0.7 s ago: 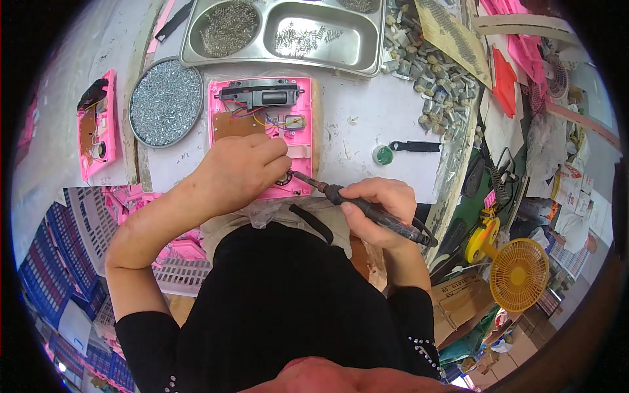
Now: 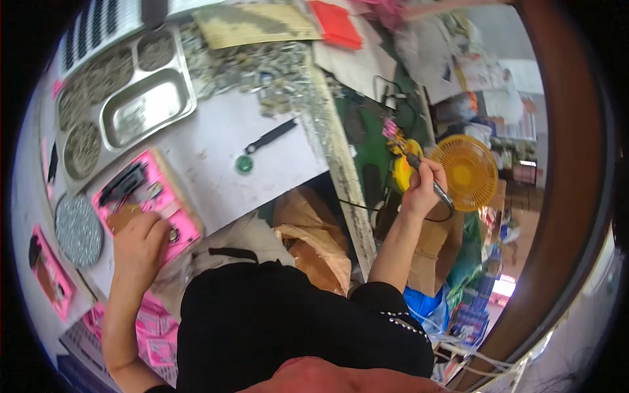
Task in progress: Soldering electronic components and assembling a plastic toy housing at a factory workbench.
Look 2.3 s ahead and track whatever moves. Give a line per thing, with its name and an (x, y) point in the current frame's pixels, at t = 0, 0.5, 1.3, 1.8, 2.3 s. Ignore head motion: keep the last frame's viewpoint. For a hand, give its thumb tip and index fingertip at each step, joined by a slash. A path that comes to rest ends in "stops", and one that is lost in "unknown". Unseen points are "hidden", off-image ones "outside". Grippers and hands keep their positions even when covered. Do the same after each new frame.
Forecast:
black soldering iron: (424, 174) (411, 154) (365, 143) stops
left hand: (165, 233)/(165, 226) (161, 230)/(161, 222) (162, 246)/(157, 234) (162, 243)/(158, 231) (168, 246)/(167, 226)
right hand: (421, 163)/(420, 162) (400, 142)/(394, 137) (172, 227)/(174, 222) (175, 228)/(169, 221) (189, 234)/(184, 226)

